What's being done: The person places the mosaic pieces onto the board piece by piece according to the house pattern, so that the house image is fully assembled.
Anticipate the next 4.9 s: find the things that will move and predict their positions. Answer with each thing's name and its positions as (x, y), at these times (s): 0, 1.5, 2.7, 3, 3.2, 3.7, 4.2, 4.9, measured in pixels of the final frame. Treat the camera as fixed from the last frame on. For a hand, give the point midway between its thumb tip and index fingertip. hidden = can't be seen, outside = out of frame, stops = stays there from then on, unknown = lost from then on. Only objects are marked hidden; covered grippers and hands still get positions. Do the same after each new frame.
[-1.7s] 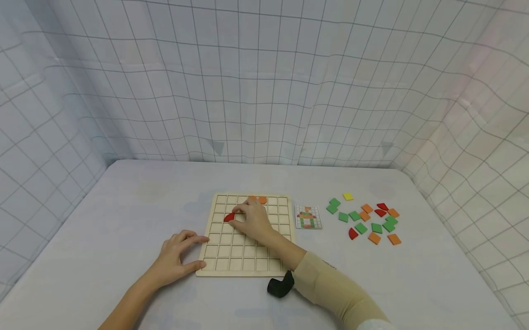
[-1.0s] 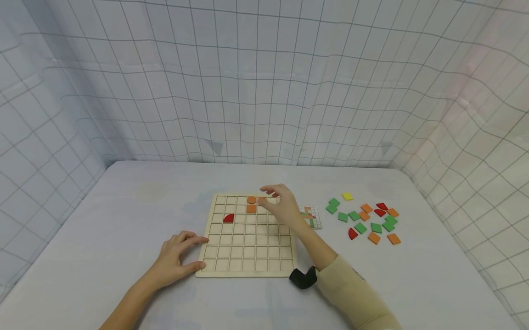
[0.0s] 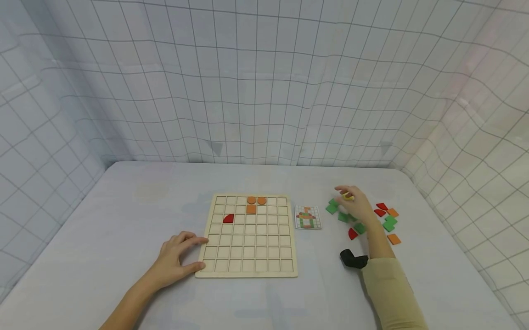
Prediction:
green square tile: (334, 203) (330, 198) (271, 203) (257, 209) (251, 212) (241, 216) stops
right hand: (326, 193) (324, 197) (266, 204) (251, 210) (244, 214) (235, 216) stops

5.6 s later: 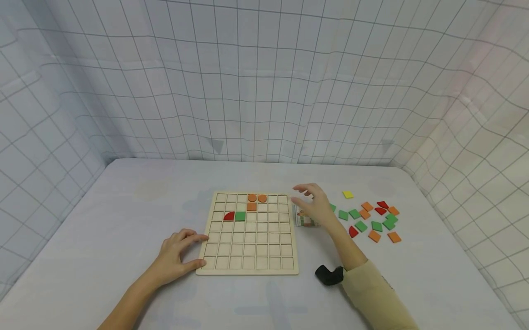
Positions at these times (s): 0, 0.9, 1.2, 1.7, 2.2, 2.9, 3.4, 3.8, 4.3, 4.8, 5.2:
green square tile: (333, 207) (333, 207) (333, 207) (330, 207) (326, 200) (286, 199) (262, 209) (253, 215) stops
right hand: (284, 194) (322, 204) (323, 207) (322, 208) (319, 202) (279, 201) (255, 211) (244, 216) (243, 217) (243, 217) (247, 210)

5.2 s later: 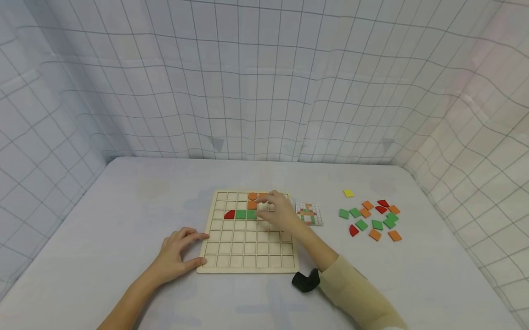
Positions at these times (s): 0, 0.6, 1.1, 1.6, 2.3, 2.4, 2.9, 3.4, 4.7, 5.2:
red quarter-circle tile: (381, 209) (381, 209) (381, 209) (381, 209) (381, 209) (381, 209) (379, 203) (355, 194) (267, 212) (263, 214)
right hand: (248, 208) (308, 193) (351, 195) (375, 201) (373, 208) (373, 208) (370, 204) (345, 195) (257, 214) (253, 216)

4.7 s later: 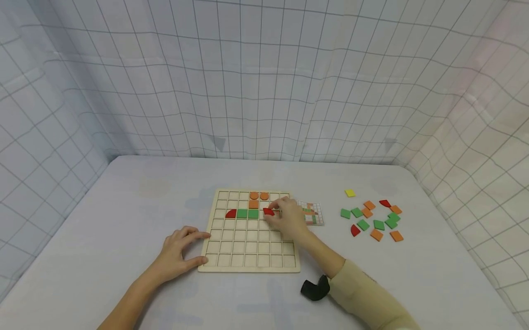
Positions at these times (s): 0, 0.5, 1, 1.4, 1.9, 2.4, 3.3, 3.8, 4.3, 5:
red quarter-circle tile: (355, 230) (355, 230) (355, 230) (355, 230) (355, 230) (355, 230) (355, 230) (354, 230) (350, 226) (304, 210)
right hand: (259, 213) (254, 216) (253, 216) (256, 215) (258, 212) (298, 193) (346, 226) (345, 230) (341, 227) (296, 212)

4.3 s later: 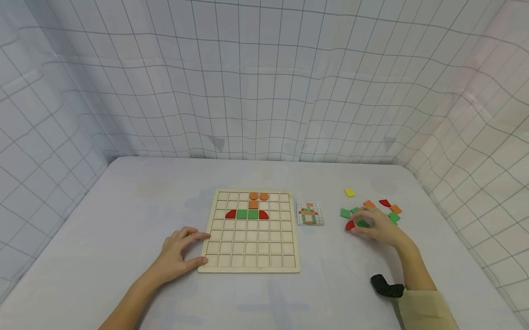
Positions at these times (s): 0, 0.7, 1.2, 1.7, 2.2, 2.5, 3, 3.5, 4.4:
red quarter-circle tile: (350, 225) (303, 210) (264, 210) (235, 217) (220, 222) stops
right hand: (341, 227) (296, 212) (256, 213) (228, 218) (212, 222) (210, 224) (210, 224) (210, 224) (230, 206)

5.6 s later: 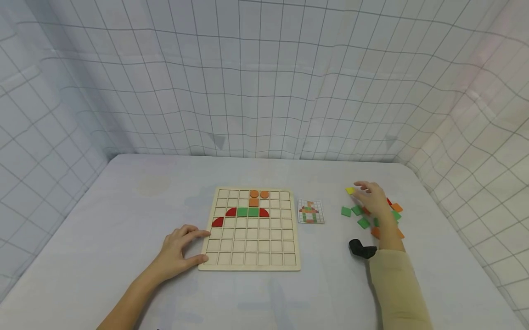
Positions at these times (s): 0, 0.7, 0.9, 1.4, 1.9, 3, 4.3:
yellow square tile: (350, 191) (351, 191) (350, 192) (351, 189) (335, 181) (258, 204) (229, 221)
right hand: (345, 188) (344, 191) (344, 191) (345, 190) (329, 183) (251, 205) (223, 222)

